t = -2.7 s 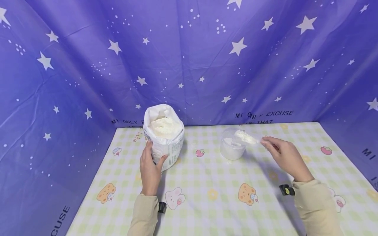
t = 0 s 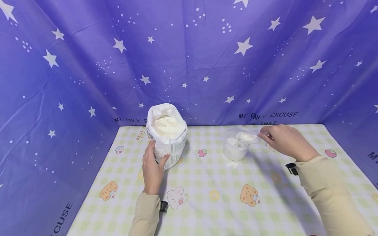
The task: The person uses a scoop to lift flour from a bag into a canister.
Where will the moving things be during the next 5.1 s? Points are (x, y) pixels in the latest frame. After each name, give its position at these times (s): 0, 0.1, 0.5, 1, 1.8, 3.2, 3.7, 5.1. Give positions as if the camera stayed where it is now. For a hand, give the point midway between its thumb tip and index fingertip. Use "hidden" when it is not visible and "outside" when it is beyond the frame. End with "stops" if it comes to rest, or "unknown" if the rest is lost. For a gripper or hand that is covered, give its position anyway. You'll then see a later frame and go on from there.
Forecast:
translucent plastic scoop: (249, 137) (248, 137) (251, 136) (250, 136) (239, 126) (202, 122) (193, 124) (185, 125)
right hand: (267, 138) (265, 137) (264, 135) (264, 133) (252, 126) (216, 122) (205, 125) (200, 129)

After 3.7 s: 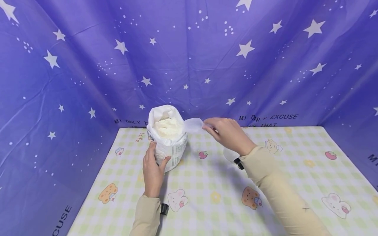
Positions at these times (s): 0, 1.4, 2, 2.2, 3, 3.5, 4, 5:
translucent plastic scoop: (194, 125) (187, 126) (184, 127) (182, 127) (178, 128) (173, 128) (171, 128) (169, 128)
right hand: (207, 127) (201, 131) (201, 133) (199, 133) (192, 132) (187, 131) (184, 131) (184, 133)

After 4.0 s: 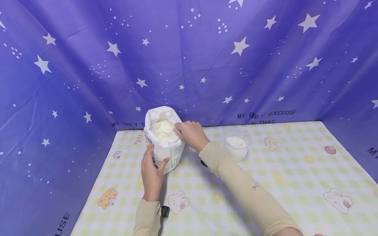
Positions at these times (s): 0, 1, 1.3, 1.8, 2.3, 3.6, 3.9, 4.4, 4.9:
translucent plastic scoop: (168, 129) (165, 130) (164, 130) (164, 131) (165, 132) (173, 130) (177, 130) (184, 130) (193, 130)
right hand: (182, 132) (181, 134) (182, 135) (179, 137) (179, 137) (189, 133) (194, 133) (200, 133) (209, 134)

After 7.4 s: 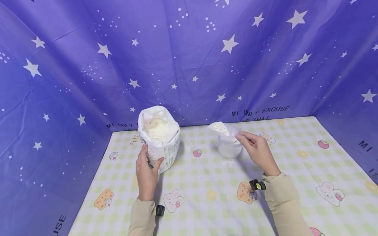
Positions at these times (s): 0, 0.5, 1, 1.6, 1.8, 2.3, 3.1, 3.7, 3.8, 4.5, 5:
translucent plastic scoop: (223, 129) (229, 131) (234, 132) (238, 137) (237, 137) (238, 137) (235, 137) (234, 136) (236, 137) (239, 136) (238, 134)
right hand: (243, 135) (249, 137) (256, 137) (257, 140) (257, 140) (254, 139) (252, 138) (252, 132) (251, 131) (250, 128) (251, 128)

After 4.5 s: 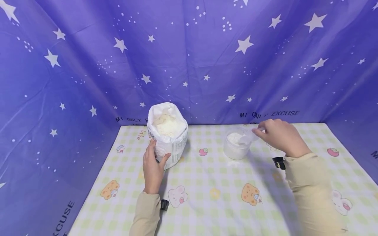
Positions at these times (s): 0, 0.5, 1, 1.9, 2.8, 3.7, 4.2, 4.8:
translucent plastic scoop: (247, 137) (248, 135) (241, 132) (215, 127) (191, 123) (181, 125) (176, 125) (172, 126)
right hand: (260, 130) (261, 130) (256, 131) (229, 130) (205, 125) (197, 129) (189, 127) (183, 127)

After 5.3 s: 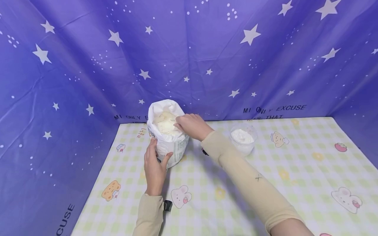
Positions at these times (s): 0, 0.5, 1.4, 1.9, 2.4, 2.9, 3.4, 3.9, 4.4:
translucent plastic scoop: (171, 126) (170, 126) (166, 126) (166, 124) (170, 123) (172, 123) (177, 123) (188, 122) (205, 120)
right hand: (183, 126) (183, 126) (177, 126) (180, 122) (186, 122) (190, 123) (195, 124) (207, 124) (224, 123)

